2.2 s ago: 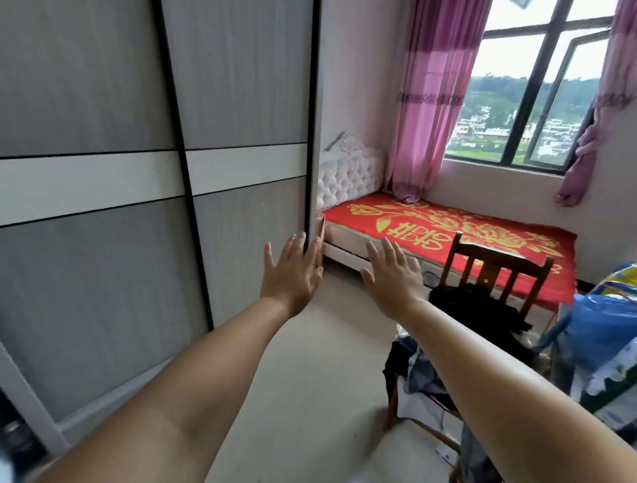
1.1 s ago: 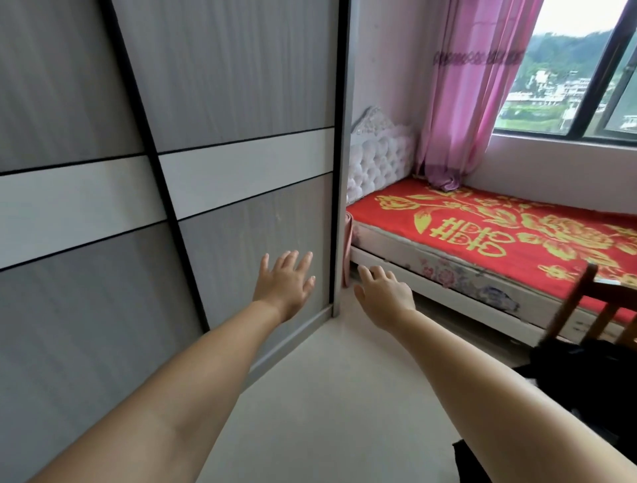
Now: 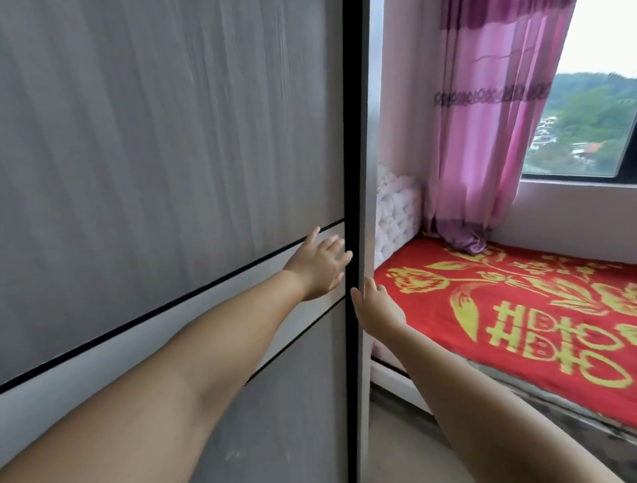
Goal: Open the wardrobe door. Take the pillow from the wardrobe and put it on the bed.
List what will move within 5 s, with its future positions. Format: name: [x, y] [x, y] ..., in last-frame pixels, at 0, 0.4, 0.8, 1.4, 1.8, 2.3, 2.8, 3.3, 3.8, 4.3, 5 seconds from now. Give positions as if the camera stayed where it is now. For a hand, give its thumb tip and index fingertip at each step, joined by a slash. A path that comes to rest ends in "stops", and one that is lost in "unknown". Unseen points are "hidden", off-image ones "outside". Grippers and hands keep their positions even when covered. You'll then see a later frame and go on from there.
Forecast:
grey sliding wardrobe door with white stripe: [219, 299] [239, 266] [225, 280] [59, 373] outside hidden hidden outside outside hidden hidden
plain blue pillow: hidden hidden hidden hidden outside outside outside outside outside outside [205, 432]
left hand: [342, 270]/[349, 245] [343, 238]/[351, 228] [341, 244]/[346, 231] [248, 291]/[254, 279] [141, 360]/[144, 348] outside outside [200, 430]/[187, 418] [217, 446]/[206, 429] [200, 456]/[190, 435] [186, 478]/[173, 469]
right hand: [354, 288]/[364, 275] [335, 268]/[351, 266] [335, 266]/[345, 270] [265, 327]/[270, 319] [158, 406]/[172, 399] outside outside [246, 401]/[243, 387] [241, 415]/[239, 401] [224, 422]/[219, 404] [229, 430]/[220, 414]

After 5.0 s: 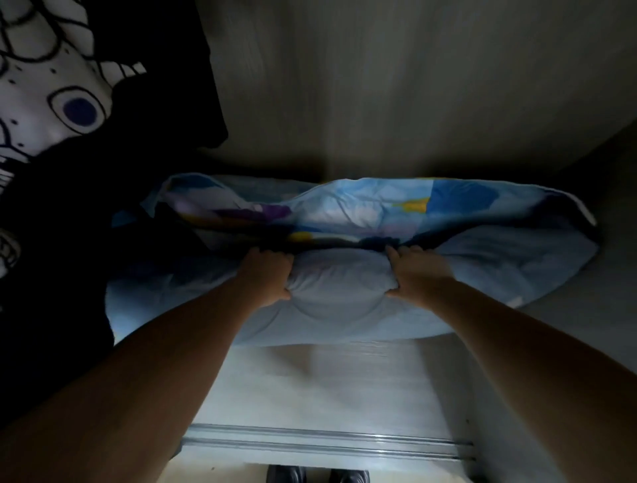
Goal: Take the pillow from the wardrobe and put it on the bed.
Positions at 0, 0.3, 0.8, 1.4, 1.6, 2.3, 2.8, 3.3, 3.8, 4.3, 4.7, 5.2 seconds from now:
plain blue pillow: [340, 294] [355, 336] hidden hidden hidden hidden hidden hidden hidden hidden hidden hidden
left hand: [290, 290]/[286, 260] [287, 310]/[281, 289] [226, 358]/[243, 305] unknown
right hand: [383, 288]/[388, 246] [401, 308]/[407, 292] outside/[514, 438] unknown

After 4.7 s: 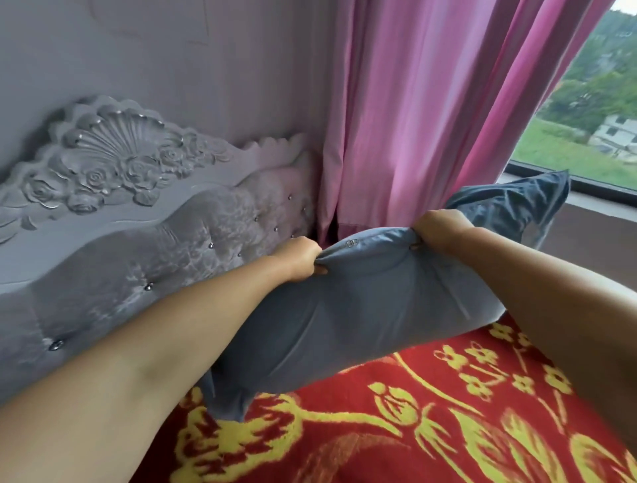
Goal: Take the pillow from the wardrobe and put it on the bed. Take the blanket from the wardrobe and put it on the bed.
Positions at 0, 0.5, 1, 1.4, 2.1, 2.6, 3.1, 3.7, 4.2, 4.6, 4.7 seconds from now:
plain blue pillow: [368, 304] [309, 255] [328, 244] [323, 271] [325, 271] [323, 277] stops
left hand: [327, 271]/[314, 268] [283, 239]/[271, 240] [298, 238]/[289, 245] [289, 249]/[284, 246] [310, 262]/[301, 252] [299, 249]/[291, 241] [215, 225]/[210, 225] [221, 192]/[222, 184] [224, 220]/[216, 208] [72, 301]/[64, 291] outside
right hand: [413, 239]/[418, 237] [342, 215]/[353, 207] [328, 210]/[329, 206] [315, 249]/[310, 241] [327, 233]/[331, 224] [331, 224]/[333, 222] [281, 202]/[286, 197] [268, 209]/[283, 197] [274, 224]/[282, 208] [165, 277]/[172, 252] [119, 299]/[129, 269]

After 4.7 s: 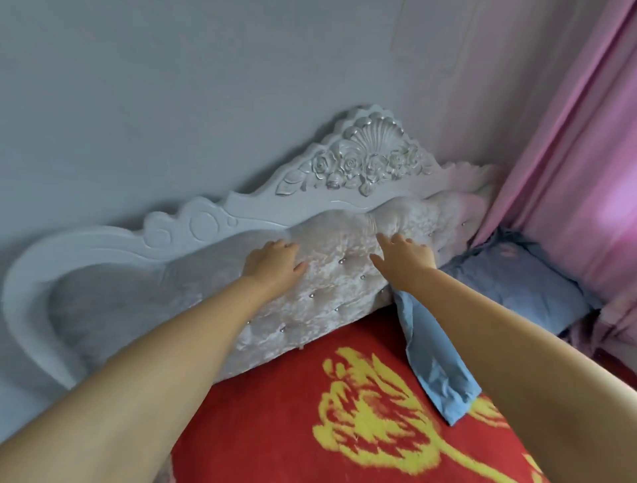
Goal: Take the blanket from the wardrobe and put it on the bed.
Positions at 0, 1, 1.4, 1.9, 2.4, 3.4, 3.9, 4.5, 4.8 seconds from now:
left hand: [305, 259]/[293, 251] outside/[115, 473] unknown
right hand: [375, 254]/[381, 235] outside/[280, 441] unknown

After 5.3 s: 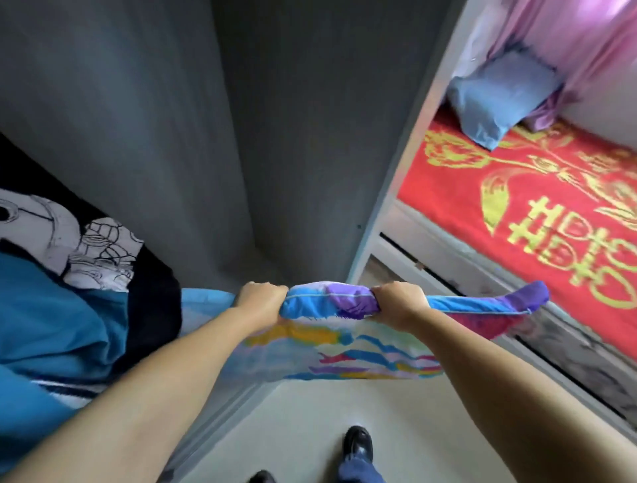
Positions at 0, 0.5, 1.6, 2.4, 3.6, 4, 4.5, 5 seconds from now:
multicolored feather-print blanket: [333, 339] [560, 319] [569, 107] [455, 108] [438, 144] [433, 148] [453, 144] [453, 144]
left hand: [288, 312]/[282, 301] [478, 285]/[478, 279] [549, 110]/[526, 106] [435, 120]/[419, 127] [409, 131]/[405, 123] [415, 152]/[408, 154] [462, 101]/[455, 104] [501, 63]/[492, 64]
right hand: [358, 315]/[371, 303] [585, 298]/[589, 292] [601, 71]/[596, 77] [448, 100]/[443, 98] [465, 160]/[476, 158] [440, 165]/[444, 160] [485, 115]/[487, 110] [533, 73]/[531, 71]

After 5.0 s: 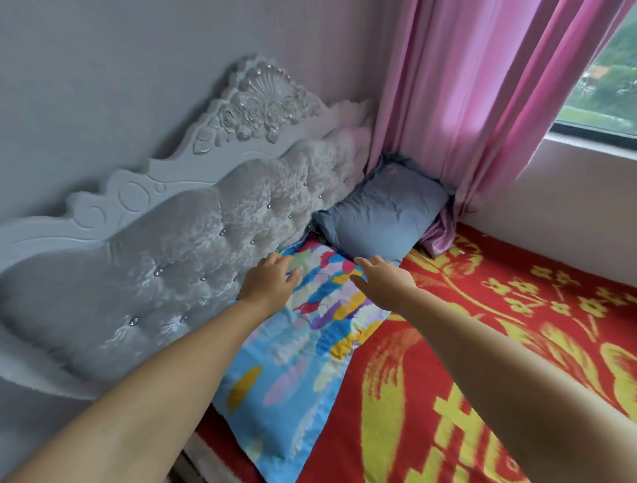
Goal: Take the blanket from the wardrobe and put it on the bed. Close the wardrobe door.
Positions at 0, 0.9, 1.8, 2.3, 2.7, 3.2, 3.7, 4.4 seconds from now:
left hand: [296, 267]/[290, 260] outside unknown
right hand: [352, 275]/[357, 261] outside unknown

